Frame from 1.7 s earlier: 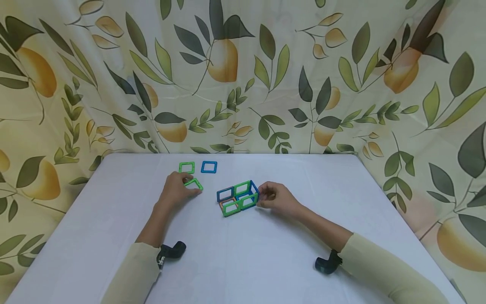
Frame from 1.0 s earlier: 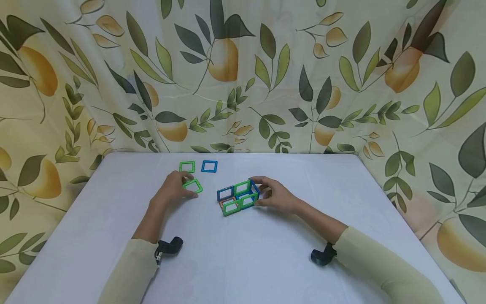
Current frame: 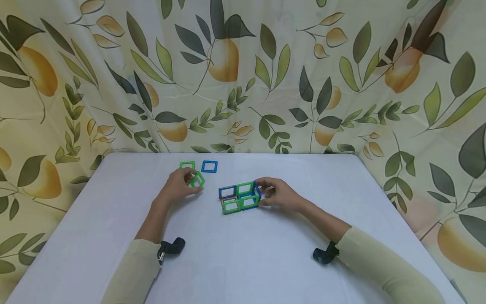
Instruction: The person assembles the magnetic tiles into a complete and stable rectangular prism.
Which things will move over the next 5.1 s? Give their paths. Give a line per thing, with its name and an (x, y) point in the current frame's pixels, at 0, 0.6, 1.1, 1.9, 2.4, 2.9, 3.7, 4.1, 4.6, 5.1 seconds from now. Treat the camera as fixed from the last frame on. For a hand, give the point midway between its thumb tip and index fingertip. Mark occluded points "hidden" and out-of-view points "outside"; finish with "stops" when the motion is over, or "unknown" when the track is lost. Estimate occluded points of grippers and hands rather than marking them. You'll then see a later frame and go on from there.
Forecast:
magnetic tile box structure: (240, 197) (241, 193) (242, 190) stops
green square magnetic tile: (196, 180) (201, 179) (209, 180) (215, 183) (219, 185) (221, 186) stops
left hand: (208, 181) (211, 180) (219, 181) (225, 184) (229, 186) (231, 187) (232, 187) (232, 187) (230, 185) (225, 179)

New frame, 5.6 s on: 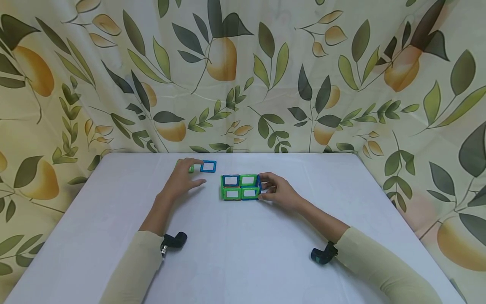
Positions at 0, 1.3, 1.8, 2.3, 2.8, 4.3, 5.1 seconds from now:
green square magnetic tile: (188, 168) (188, 168) (188, 168) (186, 168) (187, 166) (206, 163) (217, 168)
left hand: (213, 172) (193, 168) (194, 167) (193, 168) (193, 166) (213, 165) (224, 169)

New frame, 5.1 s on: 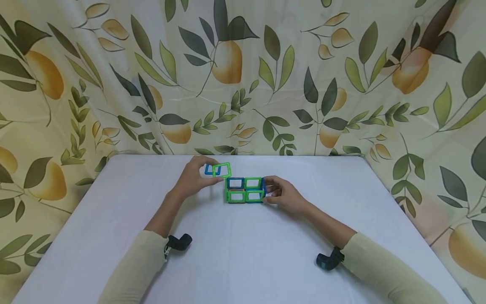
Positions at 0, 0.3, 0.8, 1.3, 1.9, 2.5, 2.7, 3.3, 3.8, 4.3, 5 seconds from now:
green square magnetic tile: (222, 171) (225, 173) (232, 177) (235, 179) stops
left hand: (229, 171) (232, 173) (239, 178) (243, 180) (244, 183) (243, 179) (240, 175) (229, 169) (221, 166) (215, 166) (217, 167)

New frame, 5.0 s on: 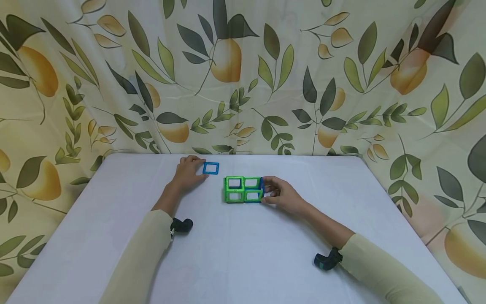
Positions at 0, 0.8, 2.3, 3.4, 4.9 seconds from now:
blue square magnetic tile: (211, 168) (212, 169) (231, 163) (250, 174) (255, 182)
left hand: (215, 167) (216, 169) (236, 164) (253, 175) (258, 183)

